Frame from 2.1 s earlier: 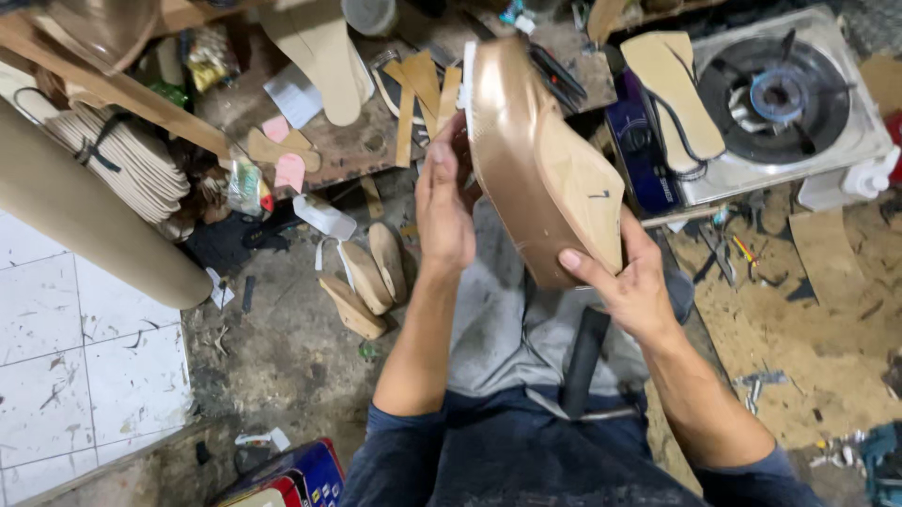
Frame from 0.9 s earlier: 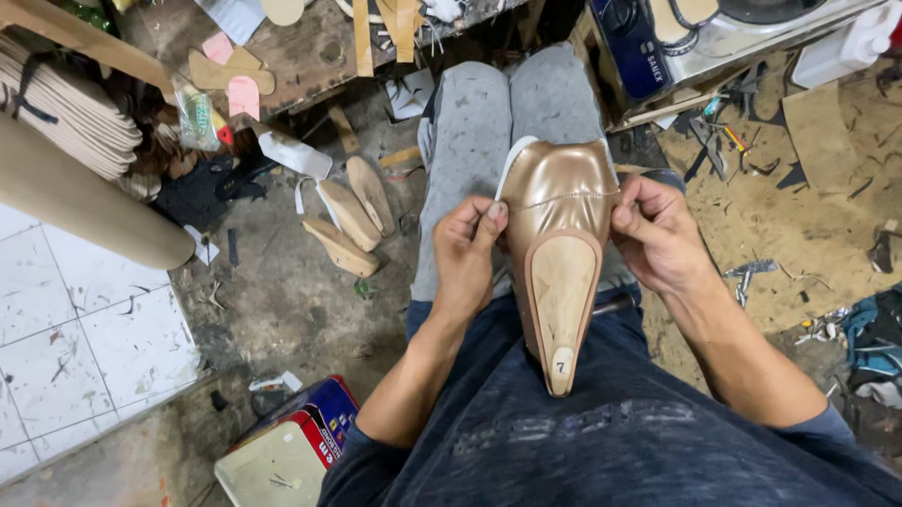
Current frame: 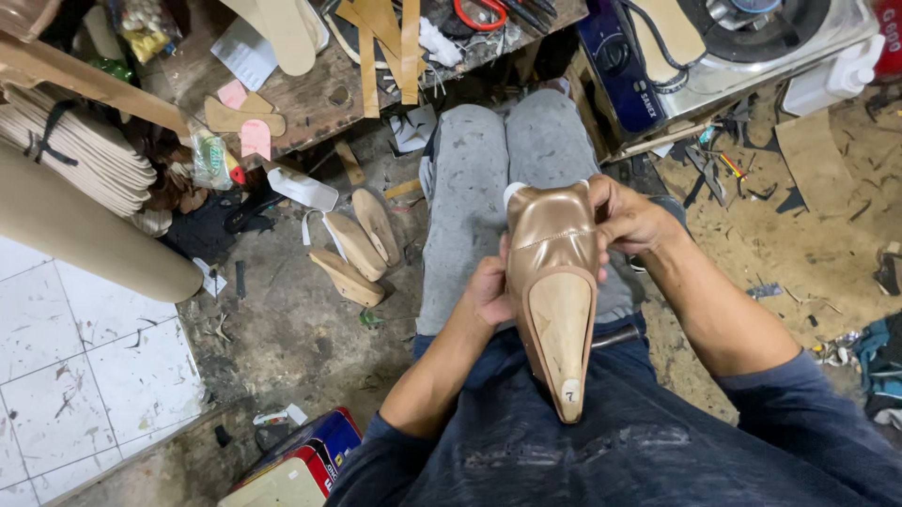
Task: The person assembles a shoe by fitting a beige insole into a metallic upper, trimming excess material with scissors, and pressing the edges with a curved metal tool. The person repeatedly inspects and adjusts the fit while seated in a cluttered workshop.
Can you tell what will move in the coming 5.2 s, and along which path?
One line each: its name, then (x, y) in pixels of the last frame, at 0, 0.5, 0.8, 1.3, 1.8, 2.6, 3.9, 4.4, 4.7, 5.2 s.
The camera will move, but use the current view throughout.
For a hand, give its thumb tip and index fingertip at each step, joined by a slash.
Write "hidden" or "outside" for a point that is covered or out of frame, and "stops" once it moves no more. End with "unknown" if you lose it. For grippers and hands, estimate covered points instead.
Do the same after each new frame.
metallic bronze shoe on a wooden last: (554, 289) (487, 123) (480, 134) (506, 127) (492, 127) (499, 151) (514, 150) (523, 145) stops
black metal lasting pincers: (530, 13) (530, 13) (530, 13) (530, 13) outside (591, 173) (597, 172) (638, 141) (618, 135) (579, 179)
left hand: (501, 244)/(570, 238) (522, 148)/(506, 144) (539, 143)/(524, 138) (519, 132)/(514, 90) (512, 123)/(500, 86) (525, 144)/(523, 99) (559, 123)/(556, 98) (558, 146)/(561, 91) (558, 147)/(562, 92) (554, 147)/(543, 100)
right hand: (598, 238)/(585, 235) (517, 322)/(528, 296) (503, 358)/(502, 324) (542, 12)/(546, 10) (522, 7)/outside (585, 200)/(564, 175) (603, 202)/(607, 179) (628, 163)/(622, 156) (601, 157)/(600, 152) (572, 182)/(579, 200)

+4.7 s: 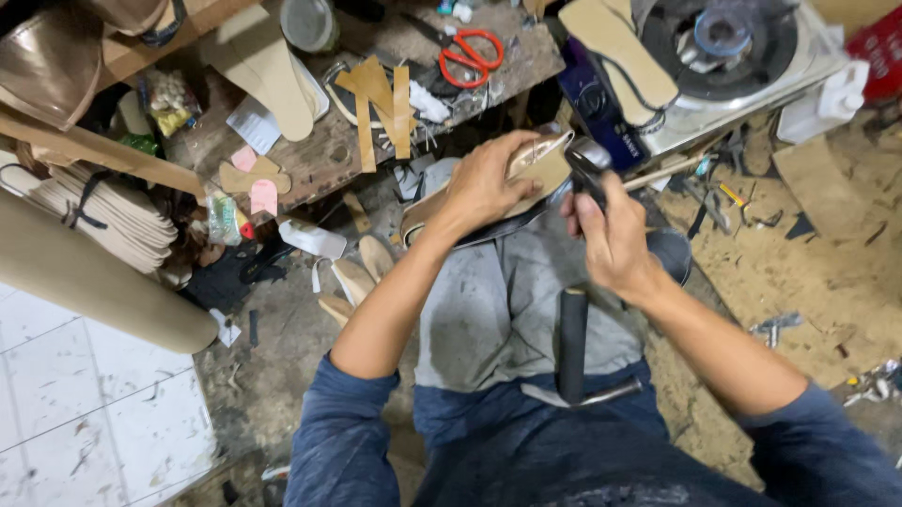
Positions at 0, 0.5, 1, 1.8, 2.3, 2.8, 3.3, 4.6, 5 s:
metallic bronze shoe on a wooden last: (507, 186) (508, 184) (522, 208) (802, 30) (786, 8) (593, 158) (484, 187) (491, 198) (488, 201)
black metal lasting pincers: (588, 177) (557, 219) (516, 382) (516, 382) (516, 382) (516, 382) (502, 397) (537, 362) (552, 382)
left hand: (539, 190)/(538, 140) (536, 190)/(522, 148) (530, 201)/(520, 139) (482, 233)/(489, 207) (474, 234)/(482, 212) (488, 179)/(464, 118) (431, 214)/(419, 197) (441, 231)/(433, 208) (438, 231)/(431, 204)
right hand: (576, 198)/(576, 193) (552, 223)/(562, 239) (591, 275)/(586, 248) (806, 28)/(808, 18) outside (689, 115)/(619, 139) (525, 359)/(526, 343) (583, 368)/(565, 349) (582, 389)/(570, 369)

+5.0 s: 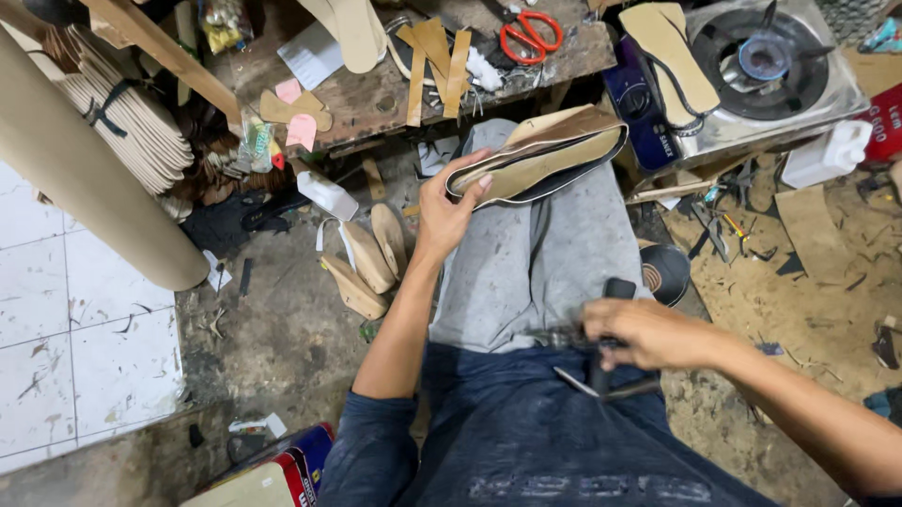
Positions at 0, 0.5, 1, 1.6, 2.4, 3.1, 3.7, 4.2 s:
metallic bronze shoe on a wooden last: (541, 158) (558, 157) (564, 164) (550, 149) (562, 154) (569, 143) (559, 149) (553, 151)
black metal lasting pincers: (575, 339) (557, 234) (561, 231) (523, 198) (543, 227) (532, 205) (522, 206) (536, 188)
left hand: (487, 179)/(485, 152) (507, 202)/(505, 171) (512, 222)/(516, 188) (490, 185)/(494, 149) (508, 202)/(515, 173) (499, 184)/(512, 151) (504, 171)/(507, 144) (501, 197)/(500, 142)
right hand: (599, 354)/(590, 334) (555, 257)/(546, 246) (554, 255)/(568, 239) (515, 210)/(526, 201) (534, 248)/(536, 236) (524, 217)/(540, 212) (526, 225)/(538, 211) (533, 213)/(548, 207)

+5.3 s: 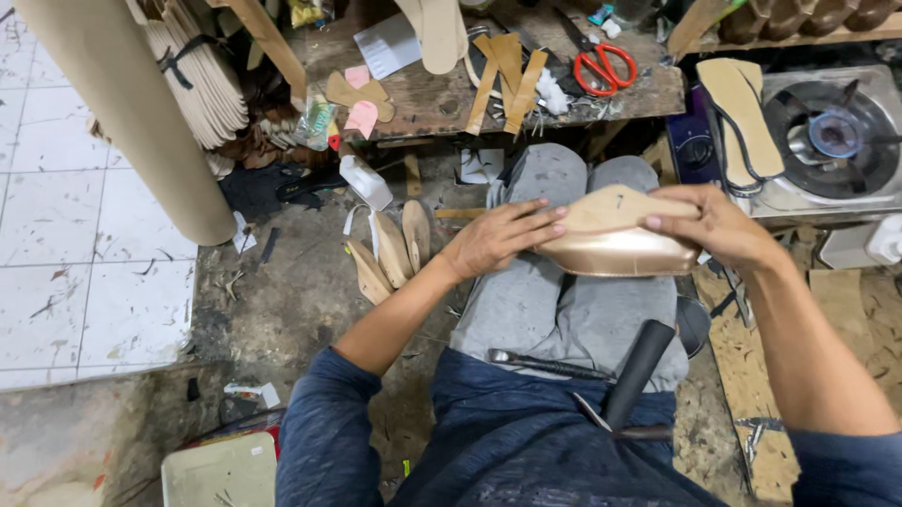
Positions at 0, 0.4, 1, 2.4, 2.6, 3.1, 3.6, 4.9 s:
metallic bronze shoe on a wooden last: (617, 234) (614, 197) (645, 155) (665, 156) (623, 135) (636, 148) (593, 172) (596, 267)
left hand: (518, 235)/(562, 216) (550, 207)/(556, 192) (592, 198)/(591, 174) (641, 167)/(637, 154) (600, 159)/(597, 139) (575, 121)/(592, 91) (588, 135)/(582, 93) (594, 216)/(594, 178)
right hand: (656, 216)/(651, 196) (641, 250)/(655, 221) (636, 223)/(673, 190) (672, 220)/(714, 180) (645, 245)/(701, 181) (655, 232)/(672, 185) (643, 196)/(647, 166) (635, 207)/(636, 183)

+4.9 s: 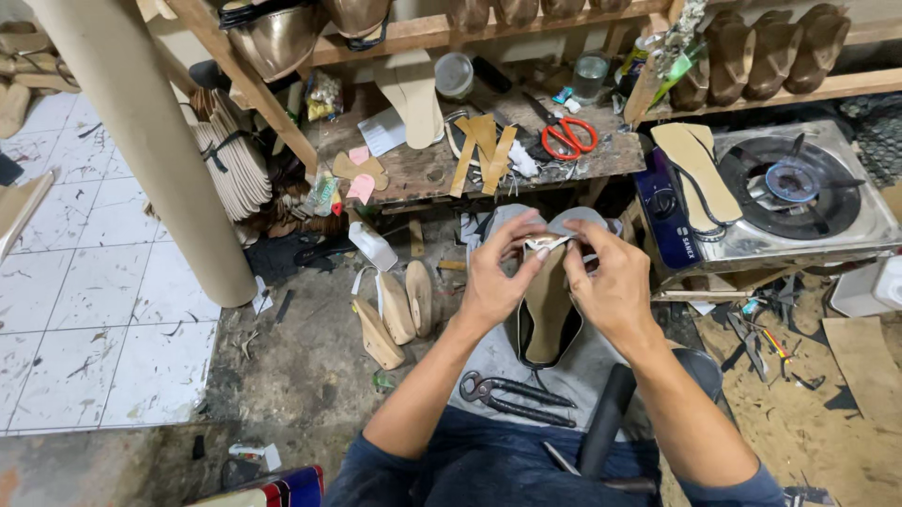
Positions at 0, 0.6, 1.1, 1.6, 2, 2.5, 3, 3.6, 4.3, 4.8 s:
metallic bronze shoe on a wooden last: (545, 299) (549, 307) (564, 280) (599, 230) (593, 190) (523, 194) (528, 196) (516, 157) (545, 229) (603, 207)
black metal lasting pincers: (516, 399) (516, 399) (516, 399) (516, 399) (516, 399) (516, 399) (506, 396) (616, 293) (630, 314) (669, 202)
left hand: (542, 254)/(538, 221) (549, 255)/(557, 230) (562, 249)/(564, 209) (582, 157)/(580, 120) (529, 182)/(558, 166) (479, 183)/(521, 177) (481, 182)/(520, 174) (470, 149)/(522, 147) (544, 197)/(541, 171) (613, 197)/(612, 159)
right hand: (570, 242)/(568, 222) (560, 247)/(568, 236) (585, 231)/(593, 206) (640, 283)/(611, 267) (605, 248)/(626, 221) (553, 324)/(555, 314) (508, 393)/(516, 378) (574, 308)/(603, 296) (608, 300)/(628, 307) (637, 202)/(659, 202)

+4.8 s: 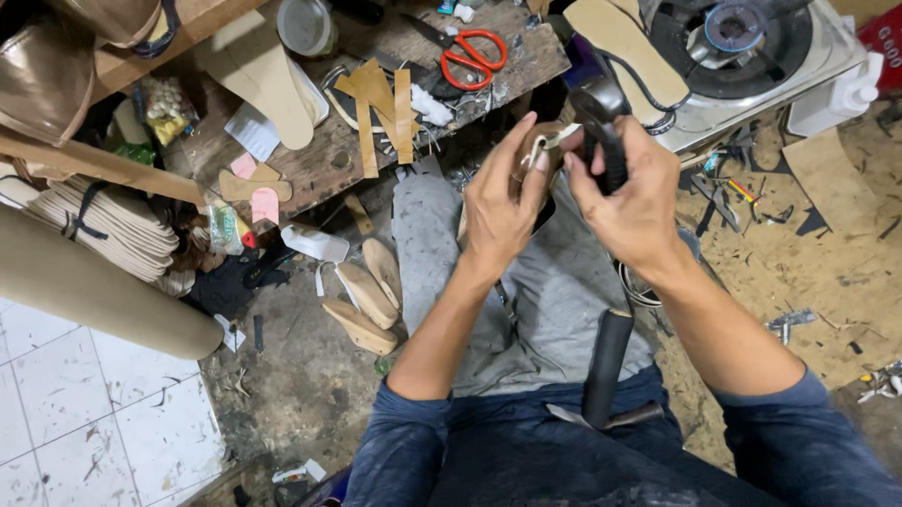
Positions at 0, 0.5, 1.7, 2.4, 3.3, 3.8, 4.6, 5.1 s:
metallic bronze shoe on a wooden last: (533, 176) (520, 194) (520, 199) (522, 203) (522, 191) (515, 197) (510, 217) (508, 220)
black metal lasting pincers: (606, 134) (571, 153) (586, 205) (612, 205) (569, 187) (552, 190) (545, 197) (543, 199)
left hand: (541, 158)/(525, 111) (538, 181)/(534, 136) (531, 202)/(525, 149) (544, 198)/(549, 149) (534, 187)/(544, 133) (526, 191)/(533, 135) (510, 174)/(519, 146) (512, 174)/(525, 150)
right hand: (569, 158)/(595, 155) (550, 172)/(567, 154) (569, 208)/(570, 226) (575, 208)/(586, 224) (557, 210)/(574, 192) (588, 207)/(583, 186) (578, 215)/(575, 194) (566, 212)/(573, 195)

